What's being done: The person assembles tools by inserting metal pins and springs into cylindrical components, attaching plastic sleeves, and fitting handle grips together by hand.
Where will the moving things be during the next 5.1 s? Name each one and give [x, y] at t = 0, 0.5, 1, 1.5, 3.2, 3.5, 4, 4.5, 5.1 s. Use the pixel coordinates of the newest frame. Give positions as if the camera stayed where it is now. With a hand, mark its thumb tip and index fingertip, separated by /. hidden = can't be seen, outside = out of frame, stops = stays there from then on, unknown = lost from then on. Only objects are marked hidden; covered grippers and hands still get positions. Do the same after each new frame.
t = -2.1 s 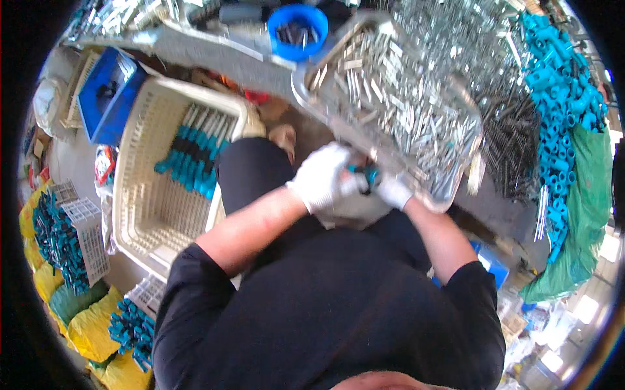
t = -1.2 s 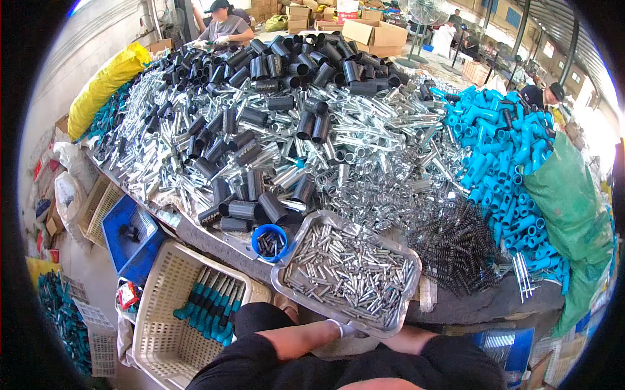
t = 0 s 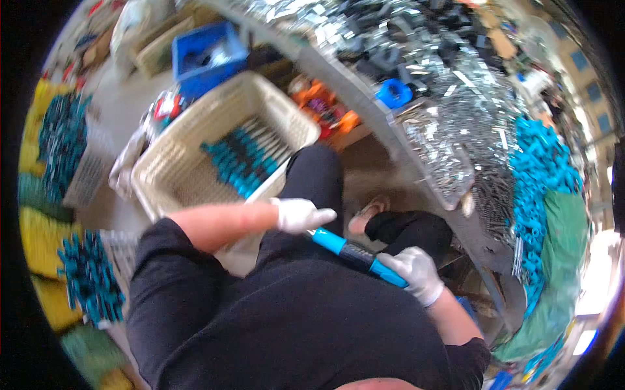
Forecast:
assembled teal and black tool with metal shaft: [352, 253] [300, 204] [223, 133] [255, 165] hidden hidden hidden hidden hidden
slotted steel tube: hidden hidden hidden hidden hidden hidden [444, 50] [435, 154] [437, 235]
thin steel rod with thick end: hidden hidden hidden hidden hidden hidden [461, 49] [450, 178] [440, 244]
left hand: [338, 218]/[313, 234] [310, 216]/[308, 193] [226, 141]/[224, 141] [253, 176]/[254, 176] [413, 73]/[410, 70] [444, 60]/[436, 50] [458, 41]/[457, 37] [458, 179]/[458, 166] [451, 254]/[446, 242]
right hand: [385, 275]/[381, 260] [332, 221]/[336, 192] [336, 203]/[336, 187] [327, 193]/[326, 184] [460, 69]/[461, 70] [468, 70]/[468, 72] [474, 81]/[479, 72] [445, 210]/[449, 205] [418, 275]/[414, 272]

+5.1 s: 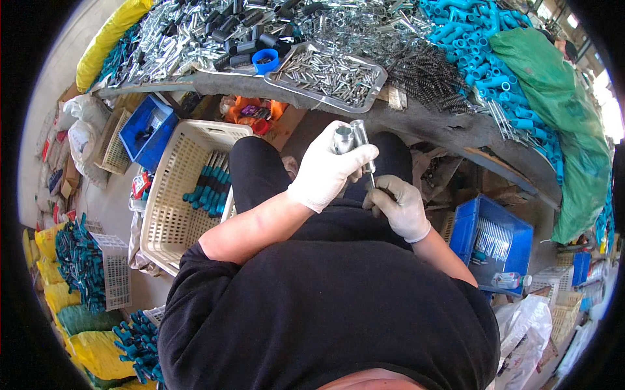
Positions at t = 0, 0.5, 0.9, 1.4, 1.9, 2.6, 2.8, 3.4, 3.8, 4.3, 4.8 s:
slotted steel tube: [342, 140] [347, 115] [380, 147] [397, 176] [396, 176] [406, 176] [402, 173] [329, 152] [317, 152] [318, 155] [335, 169]
thin steel rod with thick end: [364, 149] [374, 161] [382, 171] hidden hidden hidden hidden hidden hidden hidden hidden
thin steel rod with thick end: hidden hidden hidden hidden hidden hidden [506, 221] [360, 145] [352, 149] [357, 164] [390, 138]
left hand: [372, 150]/[362, 142] [331, 107]/[343, 100] [384, 149]/[381, 128] [400, 165]/[405, 176] [399, 171]/[399, 179] [410, 176]/[406, 182] [411, 177]/[403, 185] [344, 167]/[340, 170] [330, 167]/[327, 171] [328, 171]/[325, 176] [334, 171]/[343, 177]
right hand: [372, 193]/[369, 193] [385, 201]/[373, 204] [390, 196]/[375, 201] [472, 213]/[469, 212] [475, 225]/[472, 225] [488, 233]/[490, 232] [502, 226]/[504, 224] [357, 154]/[358, 139] [346, 155]/[352, 139] [352, 172]/[356, 157] [409, 136]/[403, 132]

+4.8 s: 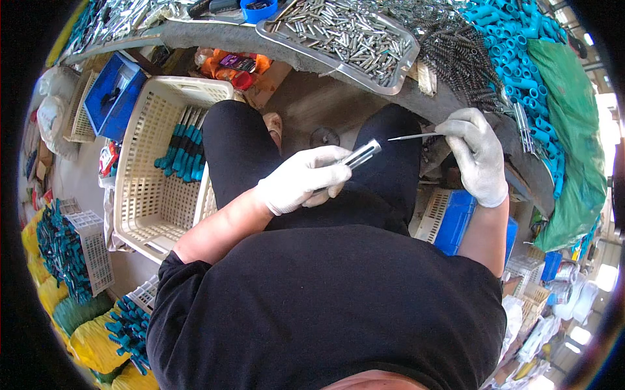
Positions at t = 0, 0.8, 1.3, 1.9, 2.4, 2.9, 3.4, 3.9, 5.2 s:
slotted steel tube: [348, 164] [354, 177] [355, 179] [348, 169] [322, 137] [319, 135] [331, 143] [345, 163] [369, 156]
thin steel rod with thick end: [422, 136] [398, 160] [382, 168] [369, 155] [340, 117] [338, 116] [351, 125] [365, 147] hidden
dark coil spring: hidden hidden hidden hidden hidden hidden [384, 110] [390, 130] [399, 137]
left hand: [350, 171]/[355, 171] [354, 179]/[364, 179] [355, 184]/[366, 178] [343, 164]/[363, 169] [320, 136]/[329, 149] [317, 135]/[331, 143] [326, 144]/[339, 154] [341, 163]/[352, 170] [369, 151]/[368, 168]
right hand: [446, 140]/[439, 133] [395, 164]/[397, 152] [399, 160]/[389, 154] [389, 145]/[374, 143] [364, 21]/[358, 5] [424, 14]/outside [404, 98]/[397, 87] [404, 135]/[400, 122] [456, 105]/[452, 98]

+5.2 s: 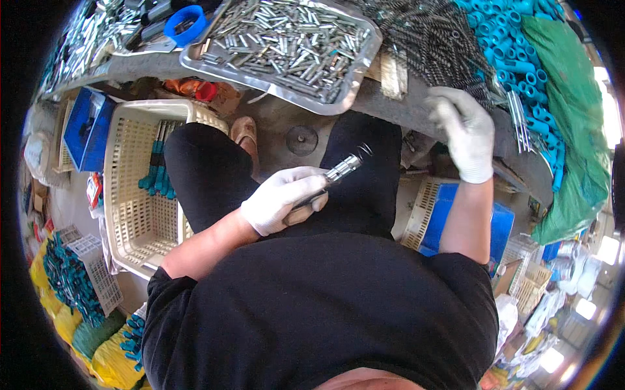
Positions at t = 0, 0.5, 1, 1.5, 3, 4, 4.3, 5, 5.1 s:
slotted steel tube: [326, 181] [310, 175] [315, 167] [313, 189] hidden hidden hidden [224, 199] [223, 192]
dark coil spring: [360, 155] [341, 149] [347, 145] [352, 156] hidden hidden hidden hidden hidden
teal plastic sleeve with slot: hidden hidden [489, 16] [414, 134] [221, 158] [244, 161] [257, 170] [226, 131] [216, 125]
left hand: [323, 177]/[327, 193] [304, 174]/[312, 187] [311, 168]/[312, 185] [311, 186]/[319, 194] [207, 172]/[240, 156] [240, 184]/[256, 161] [255, 199]/[265, 169] [206, 165]/[250, 168] [201, 155]/[244, 152]
right hand: [432, 107]/[428, 97] [511, 55]/[510, 53] [485, 17]/[485, 9] [434, 111]/[434, 111] [231, 37]/[235, 29] [255, 170]/[249, 168] [266, 183]/[266, 148] [293, 66]/[289, 57] [290, 58]/[286, 55]

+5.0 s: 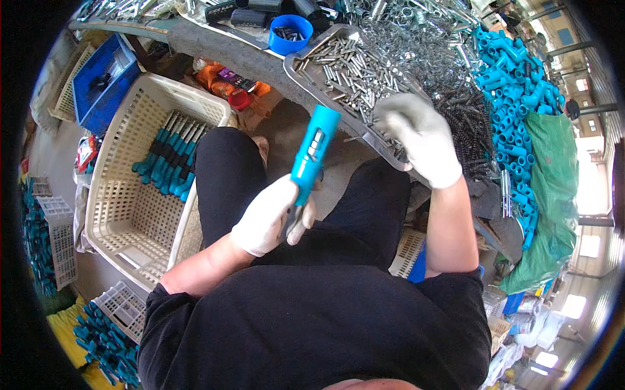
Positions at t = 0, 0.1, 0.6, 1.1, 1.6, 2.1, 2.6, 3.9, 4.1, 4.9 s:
slotted steel tube: [290, 216] [288, 209] [286, 199] [294, 203] hidden hidden hidden hidden hidden [307, 232]
teal plastic sleeve with slot: [311, 154] [299, 144] [291, 136] [310, 147] [334, 160] [339, 173] [337, 177] [315, 172] [315, 169] [337, 170]
left hand: [290, 179]/[316, 193] [284, 168]/[310, 177] [290, 164]/[303, 164] [295, 166]/[312, 170] [335, 193]/[324, 176] [331, 209]/[317, 181] [324, 209]/[313, 182] [307, 189]/[315, 168] [308, 185]/[314, 165] [332, 190]/[342, 166]
right hand: [386, 121]/[379, 110] [376, 111]/[369, 105] [366, 107]/[361, 104] [371, 100]/[370, 96] [347, 183]/[351, 178] [344, 193]/[349, 188] [338, 194]/[347, 184] [358, 104]/[353, 98] [356, 98]/[355, 95] [345, 192]/[348, 185]

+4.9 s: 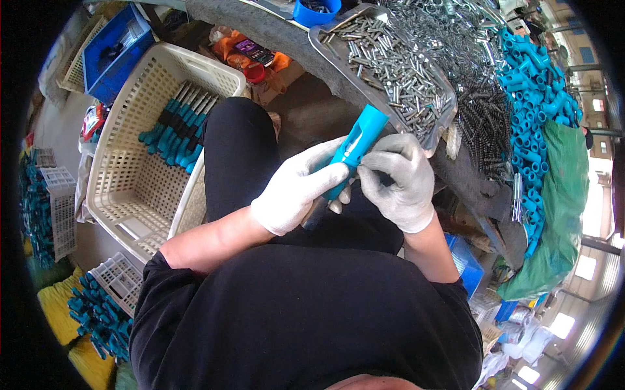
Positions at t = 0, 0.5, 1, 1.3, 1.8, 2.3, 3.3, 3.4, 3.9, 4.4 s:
slotted steel tube: [316, 211] hidden hidden hidden [323, 189] [284, 191] [282, 187] [282, 187] hidden hidden
teal plastic sleeve with slot: [353, 148] [357, 168] [356, 172] [349, 164] [301, 123] [289, 124] [295, 128] [299, 127] [305, 126] [307, 119]
left hand: [348, 168]/[359, 145] [352, 189]/[355, 162] [349, 198]/[350, 167] [349, 188]/[353, 164] [311, 139]/[318, 116] [284, 118]/[303, 119] [296, 128]/[301, 135] [300, 128]/[305, 134] [306, 130]/[310, 133] [308, 126]/[311, 128]
right hand: [360, 172]/[364, 164] [362, 188]/[367, 181] [357, 191]/[365, 184] [336, 209]/[336, 186] [312, 201]/[307, 188] [380, 87]/[373, 78] outside outside outside outside

